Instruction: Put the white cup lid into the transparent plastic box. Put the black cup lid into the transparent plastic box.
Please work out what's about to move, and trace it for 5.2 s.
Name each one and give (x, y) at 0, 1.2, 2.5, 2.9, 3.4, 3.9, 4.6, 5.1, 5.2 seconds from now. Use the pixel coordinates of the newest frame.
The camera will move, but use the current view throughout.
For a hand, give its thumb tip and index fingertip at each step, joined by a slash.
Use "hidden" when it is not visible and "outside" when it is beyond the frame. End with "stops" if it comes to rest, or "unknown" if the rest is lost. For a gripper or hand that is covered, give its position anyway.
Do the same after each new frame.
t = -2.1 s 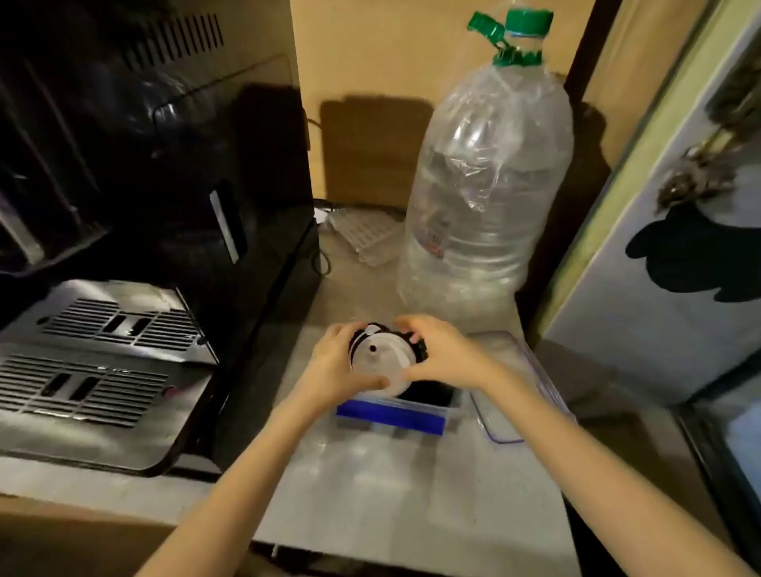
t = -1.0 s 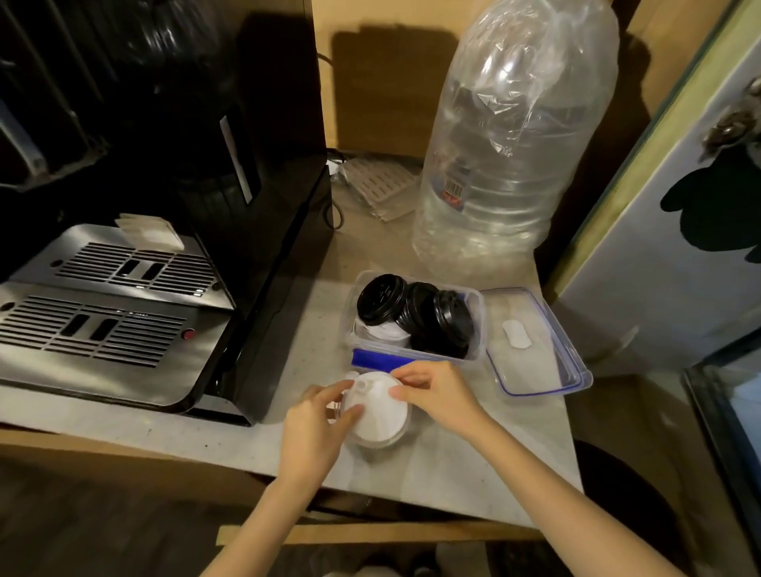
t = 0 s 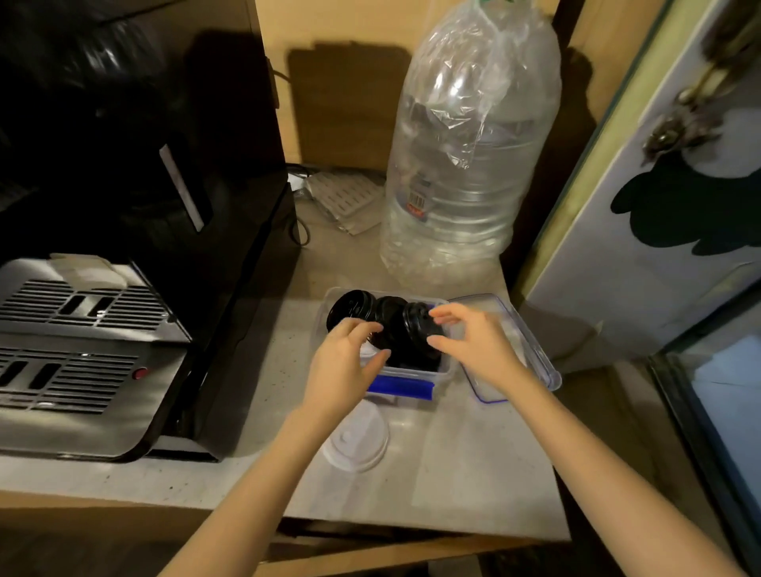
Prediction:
short stack of black cup lids: (421, 330) (456, 309) (449, 442) (455, 442) (455, 442) (455, 442) (455, 442) hidden hidden
tall stack of black cup lids: (354, 310) (401, 320) (393, 327) (393, 327) (390, 324) (386, 322) (457, 354) (461, 434) (461, 435)
left hand: (389, 347)/(382, 318) (403, 357)/(405, 309) (439, 460)/(428, 401) (413, 371)/(409, 345) (394, 358)/(372, 307) (391, 352)/(372, 301) (467, 400)/(443, 325) (465, 475)/(442, 408) (464, 475)/(441, 408)
right hand: (428, 339)/(428, 313) (440, 329)/(457, 276) (449, 481)/(445, 397) (450, 399)/(456, 357) (387, 361)/(403, 309) (381, 359)/(401, 303) (461, 399)/(473, 320) (466, 478)/(472, 392) (465, 478)/(470, 395)

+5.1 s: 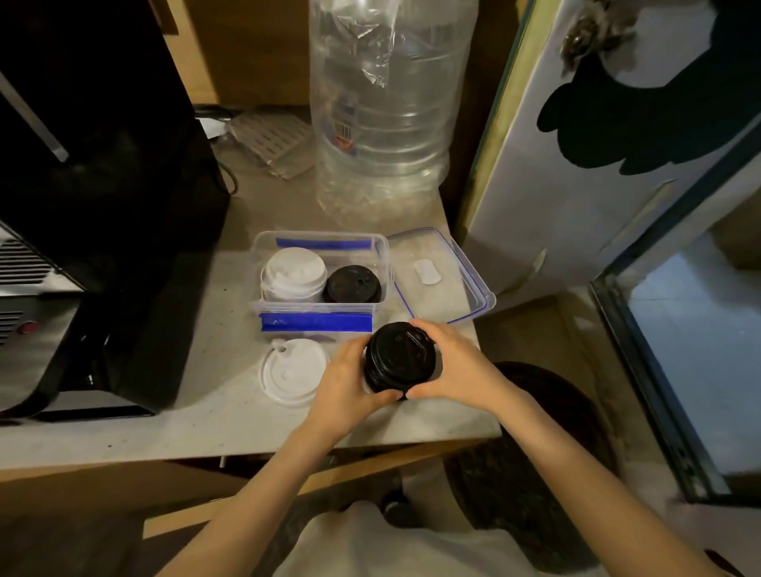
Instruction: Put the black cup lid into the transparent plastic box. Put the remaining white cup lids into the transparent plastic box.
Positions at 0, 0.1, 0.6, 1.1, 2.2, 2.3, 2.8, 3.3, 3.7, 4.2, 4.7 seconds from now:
left hand: (404, 393)/(380, 336) (404, 393)/(380, 337) (400, 397)/(376, 332) (394, 371)/(368, 316) (304, 289)/(279, 250) (299, 289)/(275, 251) (304, 297)/(279, 257) (310, 298)/(280, 248) (312, 293)/(276, 243) (297, 303)/(274, 254) (279, 304)/(271, 260)
right hand: (403, 394)/(408, 317) (403, 395)/(407, 320) (398, 396)/(400, 322) (392, 350)/(397, 292) (301, 297)/(306, 257) (301, 295)/(305, 253) (296, 298)/(297, 252) (303, 296)/(300, 250) (305, 296)/(302, 248) (305, 284)/(296, 257) (292, 287)/(300, 259)

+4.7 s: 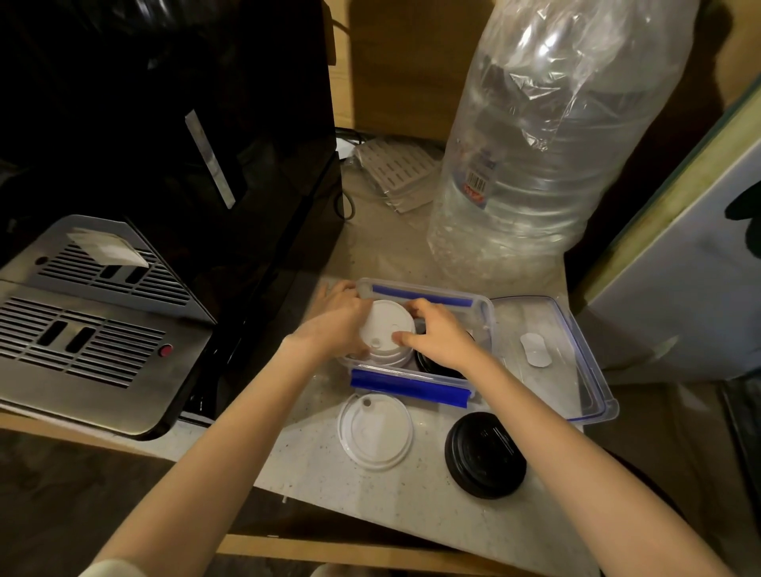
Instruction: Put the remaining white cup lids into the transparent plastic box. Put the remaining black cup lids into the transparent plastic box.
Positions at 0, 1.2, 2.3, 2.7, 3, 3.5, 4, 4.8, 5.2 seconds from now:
white cup lid: (376, 429) (371, 437) (390, 327) (392, 329) (391, 329) (374, 326) stops
tall stack of black cup lids: (485, 454) (485, 454) (485, 454) (485, 454) (485, 454) (485, 454) (488, 458) (473, 330) (456, 323)
left hand: (372, 351)/(373, 302) (396, 479)/(367, 402) (397, 354)/(382, 293) (394, 356)/(387, 294) (388, 350)/(383, 295) (473, 438)/(467, 380) (479, 493)/(474, 411) (458, 368)/(459, 296) (442, 358)/(445, 299)
right hand: (390, 337)/(401, 307) (369, 474)/(374, 400) (392, 356)/(403, 306) (394, 356)/(408, 306) (399, 359)/(407, 311) (492, 397)/(493, 371) (479, 504)/(503, 408) (464, 375)/(484, 293) (452, 359)/(476, 286)

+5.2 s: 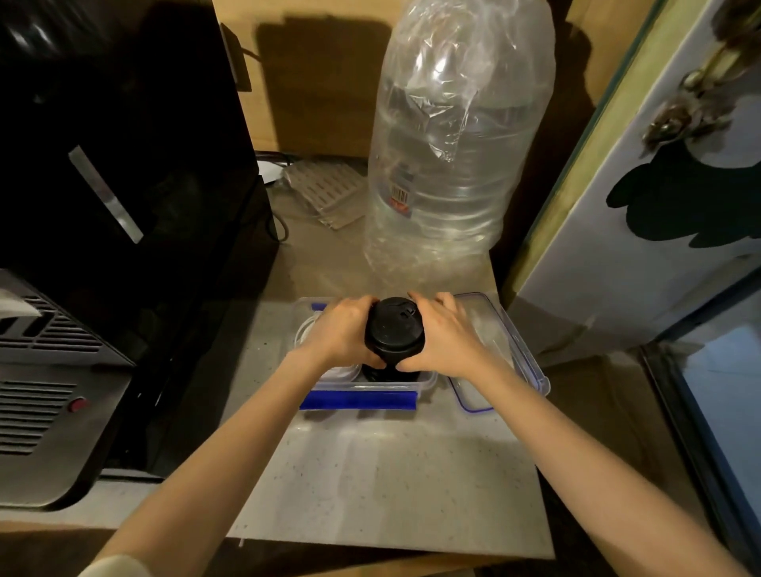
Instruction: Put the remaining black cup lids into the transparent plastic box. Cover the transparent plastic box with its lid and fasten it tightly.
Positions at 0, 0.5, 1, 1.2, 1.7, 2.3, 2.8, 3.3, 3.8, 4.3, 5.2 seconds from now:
tall stack of black cup lids: (395, 330) (393, 340) (394, 353) (396, 352) (392, 355) (405, 355) stops
transparent box lid with blue trim: (495, 351) (495, 351) (495, 351) (495, 351) (495, 351) (495, 351) (482, 349) (492, 338) (454, 292) (359, 327) (365, 342)
left hand: (386, 366)/(383, 308) (383, 374)/(379, 315) (396, 372)/(381, 329) (394, 375)/(382, 327) (384, 374)/(380, 332) (396, 361)/(406, 328) (509, 410)/(511, 385) (494, 407)/(509, 380) (401, 306)/(403, 294) (297, 337)/(284, 323) (302, 346)/(296, 327)
right hand: (396, 365)/(410, 291) (396, 373)/(400, 301) (399, 376)/(389, 315) (409, 373)/(393, 309) (391, 379)/(384, 321) (406, 340)/(407, 299) (533, 354)/(543, 338) (561, 339)/(542, 346) (519, 290)/(516, 282) (429, 310)/(431, 303) (429, 331)/(440, 307)

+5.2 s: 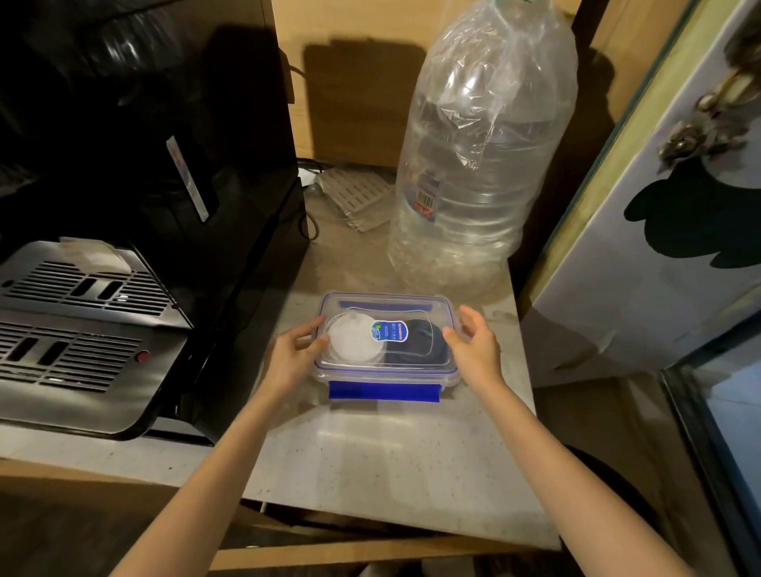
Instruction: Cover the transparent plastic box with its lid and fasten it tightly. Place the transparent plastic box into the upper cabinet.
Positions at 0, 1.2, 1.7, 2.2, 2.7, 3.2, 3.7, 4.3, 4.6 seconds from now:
white cup lid: (353, 337) (353, 337) (353, 337) (353, 337) (353, 337) (353, 337) (371, 321) (428, 221) hidden
tall stack of black cup lids: (416, 343) (416, 343) (416, 343) (416, 343) (416, 343) (416, 343) (422, 359) (438, 289) outside
transparent plastic box with blue clips: (385, 353) (387, 351) (387, 349) (386, 354) (385, 354) (387, 353) (396, 352) (440, 279) outside
transparent box lid with blue trim: (386, 333) (389, 333) (388, 332) (388, 338) (387, 339) (389, 338) (399, 339) (439, 253) outside
left hand: (329, 331)/(324, 314) (356, 384)/(359, 344) (362, 326)/(350, 302) (366, 284)/(356, 293) (366, 282)/(364, 296) (374, 281)/(368, 287) (356, 336)/(309, 324) (431, 360)/(391, 236) outside
right hand: (447, 325)/(459, 305) (414, 389)/(416, 332) (422, 325)/(422, 334) (407, 279)/(416, 287) (408, 280)/(411, 297) (397, 286)/(404, 298) (428, 302)/(433, 307) (499, 243)/(494, 233) outside

